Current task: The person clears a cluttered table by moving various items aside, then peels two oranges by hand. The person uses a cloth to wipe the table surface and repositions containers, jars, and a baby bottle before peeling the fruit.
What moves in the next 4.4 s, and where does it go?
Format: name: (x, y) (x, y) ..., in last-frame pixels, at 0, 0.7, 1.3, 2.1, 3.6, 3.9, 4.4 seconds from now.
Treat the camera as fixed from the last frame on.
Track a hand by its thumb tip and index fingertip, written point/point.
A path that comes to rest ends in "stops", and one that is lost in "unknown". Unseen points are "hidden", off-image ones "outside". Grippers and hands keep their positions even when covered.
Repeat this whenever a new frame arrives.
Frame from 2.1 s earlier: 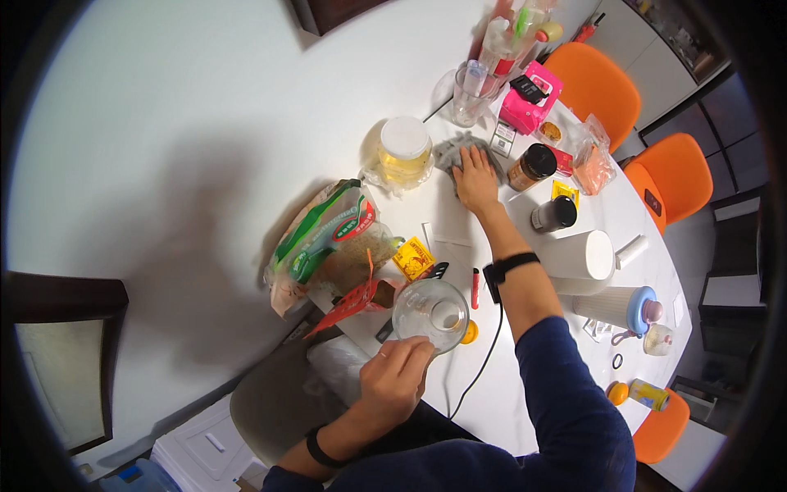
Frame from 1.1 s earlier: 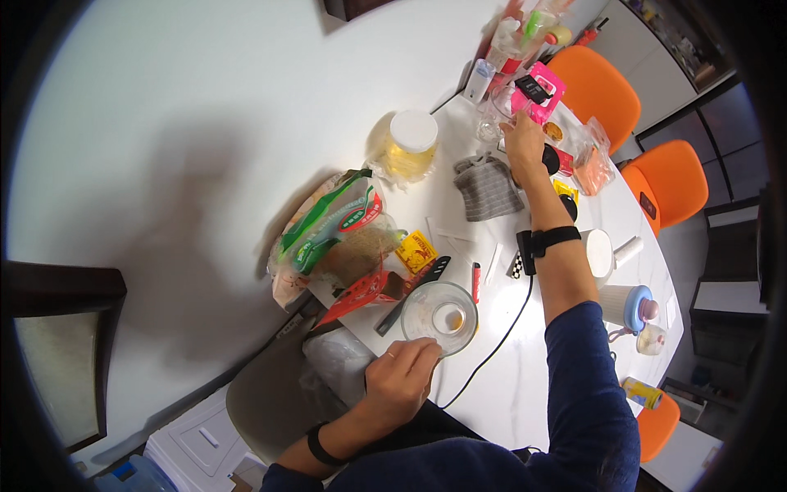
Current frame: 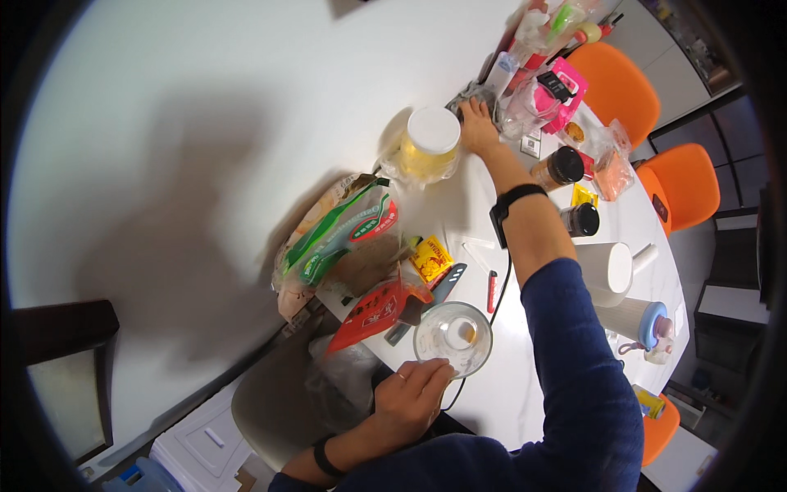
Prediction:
gray cleaning cloth: (471, 102) (520, 205) (527, 328) (527, 329) stops
clear round cup: (453, 339) (476, 313) (502, 126) (462, 95) (451, 95) stops
tall clear cup: (526, 108) (526, 108) (526, 108) (526, 108) (515, 108) (512, 105) (494, 96)
left hand: (441, 379)/(449, 367) (476, 348)/(473, 346) (509, 152)/(501, 152) (469, 107)/(458, 104) (521, 114)/(509, 79) (518, 124)/(508, 98) (501, 104)/(483, 68)
right hand: (463, 124)/(459, 102) (531, 233)/(525, 211) (504, 353)/(508, 327) (502, 356)/(506, 331) (501, 359)/(506, 332) unknown

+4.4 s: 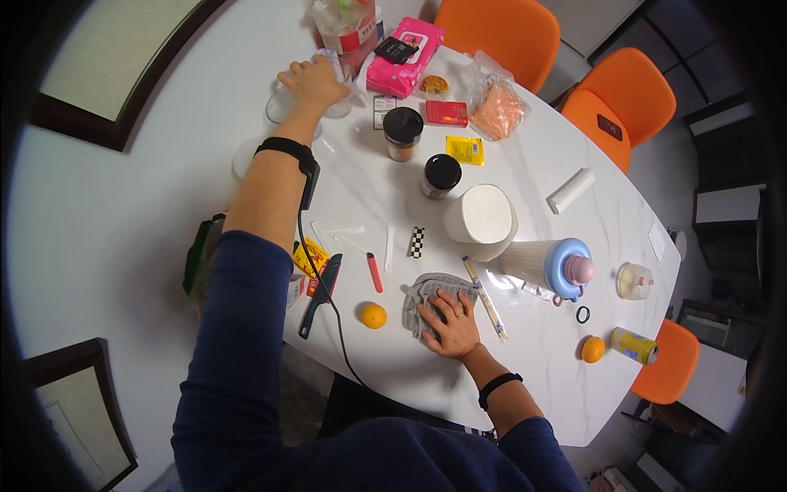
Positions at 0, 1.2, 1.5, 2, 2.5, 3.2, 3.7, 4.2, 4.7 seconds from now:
white-lidded jar with yellow contents: (248, 161) (263, 161) (265, 145) (274, 155) stops
bottle with blue and pink lid: (550, 266) (550, 266) (550, 266) (550, 266) (552, 265) (249, 199) (242, 179) (231, 179) (241, 189)
left hand: (344, 94)/(319, 69) (286, 145)/(246, 167) (285, 137)/(245, 152) (495, 260)/(474, 201) (559, 287)/(548, 234) (292, 184)/(230, 201) (273, 164)/(222, 187) (261, 164)/(204, 193) (290, 169)/(221, 179)

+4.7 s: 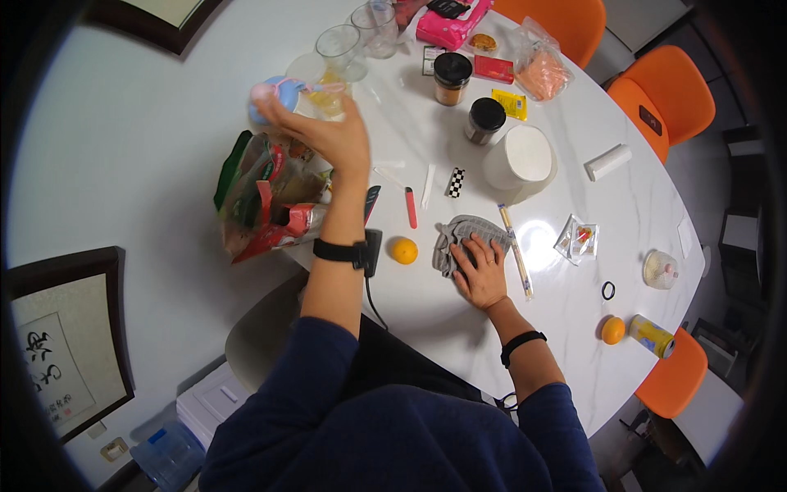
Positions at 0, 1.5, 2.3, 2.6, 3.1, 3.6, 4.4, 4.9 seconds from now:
gray cleaning cloth: (469, 242) (414, 125) (437, 170) (466, 282) (467, 244) (474, 256) stops
black and white checkered packet: (455, 182) (455, 182) (455, 182) (455, 182) (479, 203) (433, 172) (329, 180) (324, 157)
translucent white wrapper strip: (389, 164) (389, 164) (389, 164) (389, 164) (389, 164) (389, 164) (394, 177) (371, 150)
left hand: (341, 93)/(273, 93) (389, 258)/(386, 237) (384, 249)/(381, 230) (383, 245)/(377, 224) (469, 210)/(466, 187) (430, 180)/(419, 170) (391, 183)/(395, 170) (402, 184)/(392, 173)
right hand: (456, 274)/(453, 247) (416, 151)/(408, 122) (471, 192)/(449, 164) (475, 302)/(465, 276) (446, 266)/(450, 236) (463, 281)/(468, 253) (463, 282)/(468, 254) unknown

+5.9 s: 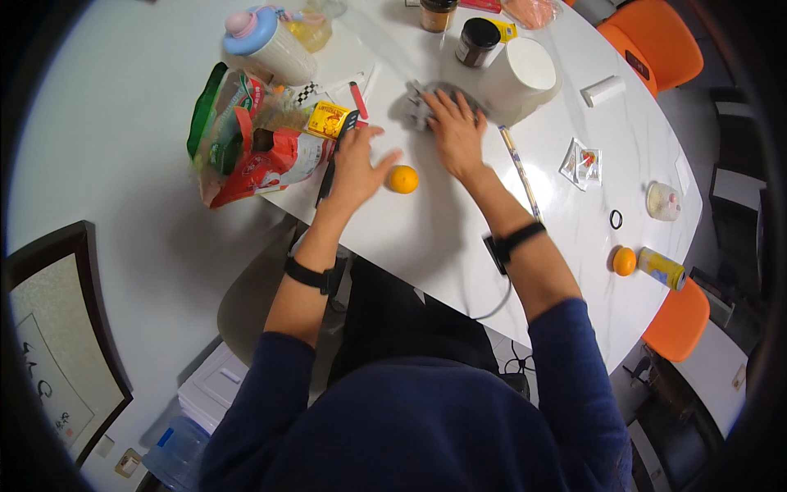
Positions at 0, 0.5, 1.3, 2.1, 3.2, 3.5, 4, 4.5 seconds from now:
gray cleaning cloth: (440, 107) (476, 191) (433, 115) (581, 275) stops
small orange: (403, 180) (398, 182) (388, 194) (533, 267) (561, 306) (546, 308) (550, 312) (546, 325)
left hand: (397, 159)/(380, 131) (401, 190)/(392, 167) (397, 207)/(382, 186) (515, 273)/(537, 234) (523, 300)/(571, 275) (510, 304)/(551, 271) (511, 295)/(559, 268) (514, 312)/(559, 287)
right hand: (434, 122)/(427, 95) (470, 220)/(456, 195) (429, 143)/(419, 114) (531, 263)/(537, 238) (554, 294)/(551, 276) (540, 301)/(541, 289) (541, 302)/(547, 291) (534, 315)/(544, 308)

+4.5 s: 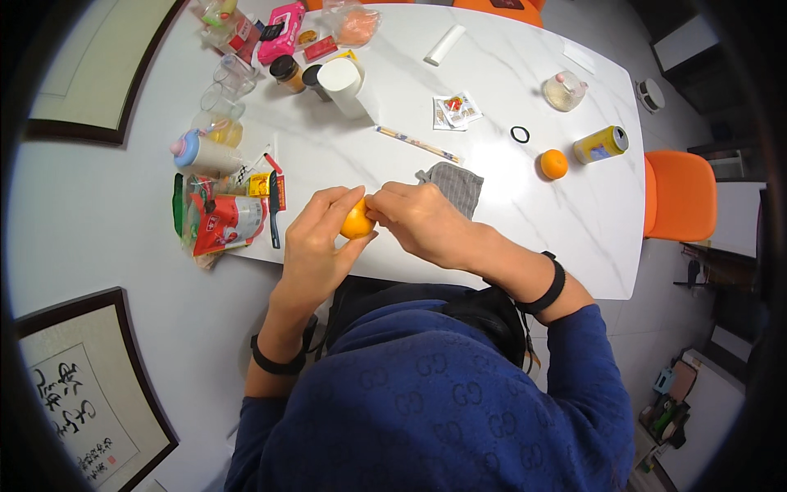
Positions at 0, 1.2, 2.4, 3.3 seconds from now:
small orange: (358, 218) (359, 240) (340, 205) (345, 194)
left hand: (363, 231)/(362, 190) (363, 246)/(364, 211) (352, 216)/(336, 182) (352, 203)/(350, 177)
right hand: (383, 226)/(380, 215) (371, 243)/(377, 231) (350, 204)/(365, 208) (364, 188)/(371, 197)

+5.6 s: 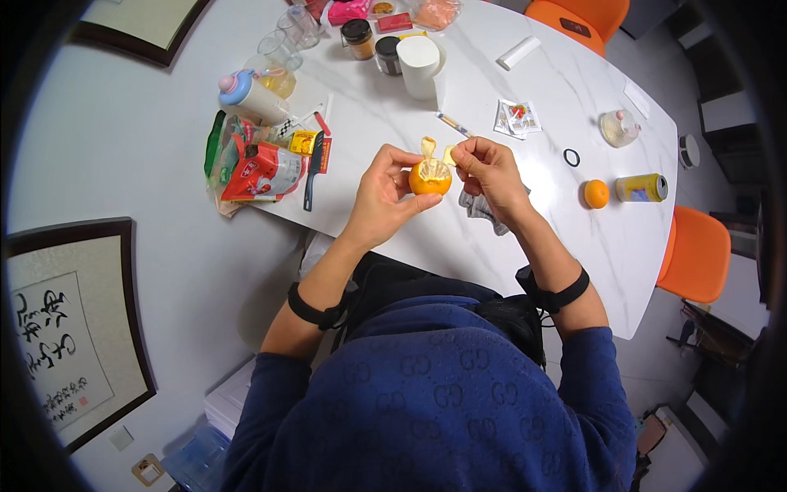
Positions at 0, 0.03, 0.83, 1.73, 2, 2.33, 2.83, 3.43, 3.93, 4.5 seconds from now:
small orange: (430, 177) (428, 175) (406, 171) (407, 179) (405, 182) (412, 186) (406, 182) stops
left hand: (437, 196)/(419, 160) (436, 195)/(417, 158) (410, 185)/(403, 148) (418, 193)/(404, 161) (413, 196)/(402, 166) (418, 198)/(410, 169) (419, 200)/(401, 160) (412, 207)/(401, 163) (407, 202)/(397, 165) (404, 205)/(396, 163)
right hand: (452, 149)/(454, 158) (453, 150)/(455, 158) (422, 178)/(427, 183) (425, 185)/(430, 189) (427, 190)/(430, 193) (428, 189)/(438, 192) (426, 183)/(432, 178) (436, 176)/(435, 179) (421, 181)/(423, 178) (430, 168)/(434, 175)

